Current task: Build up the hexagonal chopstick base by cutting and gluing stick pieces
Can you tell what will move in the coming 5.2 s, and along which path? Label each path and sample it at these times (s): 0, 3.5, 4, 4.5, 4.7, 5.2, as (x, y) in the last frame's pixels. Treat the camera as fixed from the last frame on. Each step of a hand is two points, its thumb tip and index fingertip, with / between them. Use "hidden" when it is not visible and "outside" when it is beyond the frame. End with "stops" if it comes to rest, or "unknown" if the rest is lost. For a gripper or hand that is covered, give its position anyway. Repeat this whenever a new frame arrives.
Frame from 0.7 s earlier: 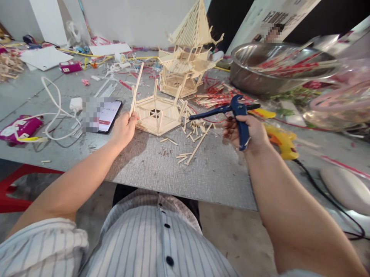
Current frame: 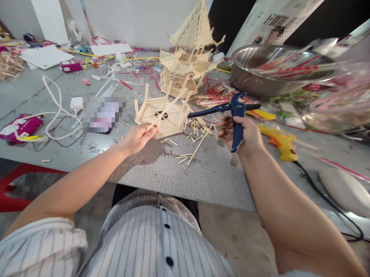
blue pipe cutter: (237, 110) (242, 109) (246, 108) (244, 104) (244, 105) (236, 111)
hexagonal chopstick base: (162, 116) hidden hidden (158, 109) stops
wooden chopstick: (165, 104) hidden hidden (167, 77) (225, 92) (220, 102)
right hand: (233, 120)/(225, 118) (237, 120)/(231, 116) (239, 118)/(232, 115) (240, 120)/(233, 117) (242, 125)/(235, 122) (240, 120)/(221, 117)

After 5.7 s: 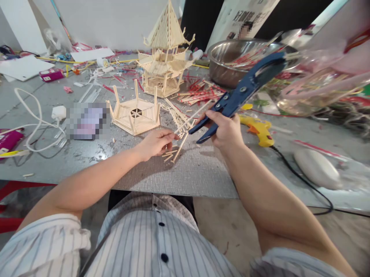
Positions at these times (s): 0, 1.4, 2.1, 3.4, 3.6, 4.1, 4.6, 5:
wooden chopstick: (191, 120) (159, 123) (159, 120) (161, 123) (161, 123) (161, 121) stops
left hand: (174, 136)/(179, 142) (149, 127)/(148, 127) (154, 126)/(151, 126) (151, 128)/(150, 129) (150, 128)/(149, 129) stops
right hand: (206, 112)/(209, 112) (222, 109)/(214, 107) (223, 109)/(213, 107) (221, 110)/(214, 110) (221, 110)/(214, 109) (221, 109)/(214, 109) (221, 110)/(216, 111) (220, 110)/(218, 114)

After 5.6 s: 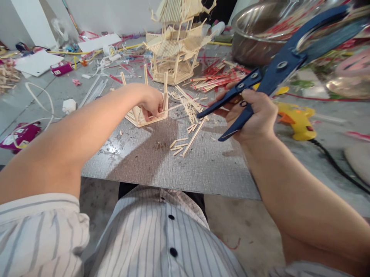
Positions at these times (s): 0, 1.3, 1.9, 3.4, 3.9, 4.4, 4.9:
blue pipe cutter: (275, 75) (275, 75) (228, 86) (194, 114) stops
wooden chopstick: (169, 109) (170, 108) (224, 40) (221, 88) (221, 85) (214, 80) (220, 83)
left hand: (158, 118)/(157, 121) (161, 117)/(154, 118) (186, 88)/(177, 102) (182, 112)/(175, 122) (183, 111)/(182, 118) (178, 110)/(179, 114) (185, 111)/(183, 118)
right hand: (245, 94)/(240, 100) (244, 95)/(241, 98) (208, 112)/(213, 97) (196, 128)/(195, 112) (195, 128)/(197, 118) (196, 125)/(196, 116) (196, 126)/(194, 108)

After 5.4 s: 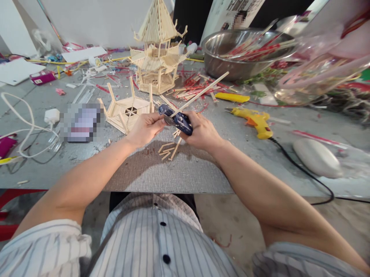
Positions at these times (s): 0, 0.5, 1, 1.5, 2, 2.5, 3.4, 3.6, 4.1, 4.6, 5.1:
blue pipe cutter: (178, 120) (178, 121) (178, 120) (177, 120) (179, 120) (179, 120) (179, 119) (184, 125) (183, 133) stops
wooden chopstick: (197, 95) (196, 96) (193, 93) (191, 92) (195, 93) (194, 94) (187, 91) (185, 100) (178, 111) (178, 112) (182, 105)
left hand: (170, 120)/(162, 130) (170, 121)/(163, 130) (168, 118)/(166, 126) (167, 117)/(163, 124) (169, 119)/(170, 127) (170, 122)/(168, 127) (166, 116)/(167, 122) (169, 118)/(168, 124) (167, 124)/(165, 132) (167, 125)/(164, 132) (165, 120)/(164, 126)
right hand: (182, 133)/(179, 116) (182, 134)/(179, 121) (183, 133)/(183, 126) (182, 133)/(183, 128) (183, 132)/(180, 118) (183, 133)/(179, 117) (183, 132)/(184, 129) (185, 136)/(190, 140) (183, 143)/(185, 142) stops

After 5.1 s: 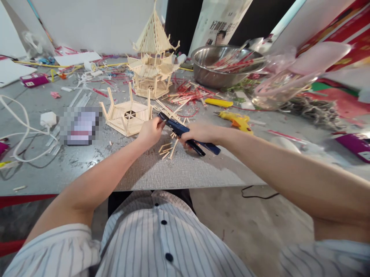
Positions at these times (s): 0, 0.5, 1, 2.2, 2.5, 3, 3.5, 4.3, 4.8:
blue pipe cutter: (183, 131) (181, 124) (184, 118) (190, 115) stops
wooden chopstick: (179, 109) (186, 98) (182, 93) (183, 128) (181, 127) (177, 127) (172, 127) (171, 124) (175, 129)
left hand: (164, 123)/(163, 127) (168, 119)/(168, 126) (163, 116)/(163, 124) (173, 132)/(171, 139) (175, 129)/(173, 137) (178, 130)/(175, 137) (172, 123)/(170, 128) (164, 118)/(162, 121) (166, 130)/(167, 131)
right hand: (181, 143)/(181, 142) (183, 139)/(178, 127) (185, 130)/(182, 112) (176, 131)/(182, 131) (178, 127)/(182, 130) (178, 128)/(177, 128) (174, 132)/(167, 124) (175, 131)/(172, 132) (178, 134)/(176, 137)

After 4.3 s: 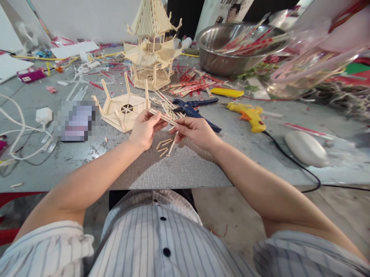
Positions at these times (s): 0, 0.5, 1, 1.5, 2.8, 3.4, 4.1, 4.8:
wooden chopstick: (168, 119) (172, 125) (177, 125) (177, 126) (176, 131) (155, 116) (134, 107) (135, 119)
left hand: (161, 113)/(158, 115) (163, 125)/(164, 127) (167, 135)/(167, 139) (174, 140)/(172, 142) (170, 144)/(168, 145) (148, 125)/(146, 127) (130, 113)/(129, 114) (135, 122)/(133, 120)
right hand: (172, 127)/(170, 128) (175, 130)/(175, 133) (180, 123)/(179, 119) (178, 125)/(182, 129) (177, 131)/(177, 131) (149, 120)/(155, 124) (138, 120)/(138, 120) (139, 122)/(139, 123)

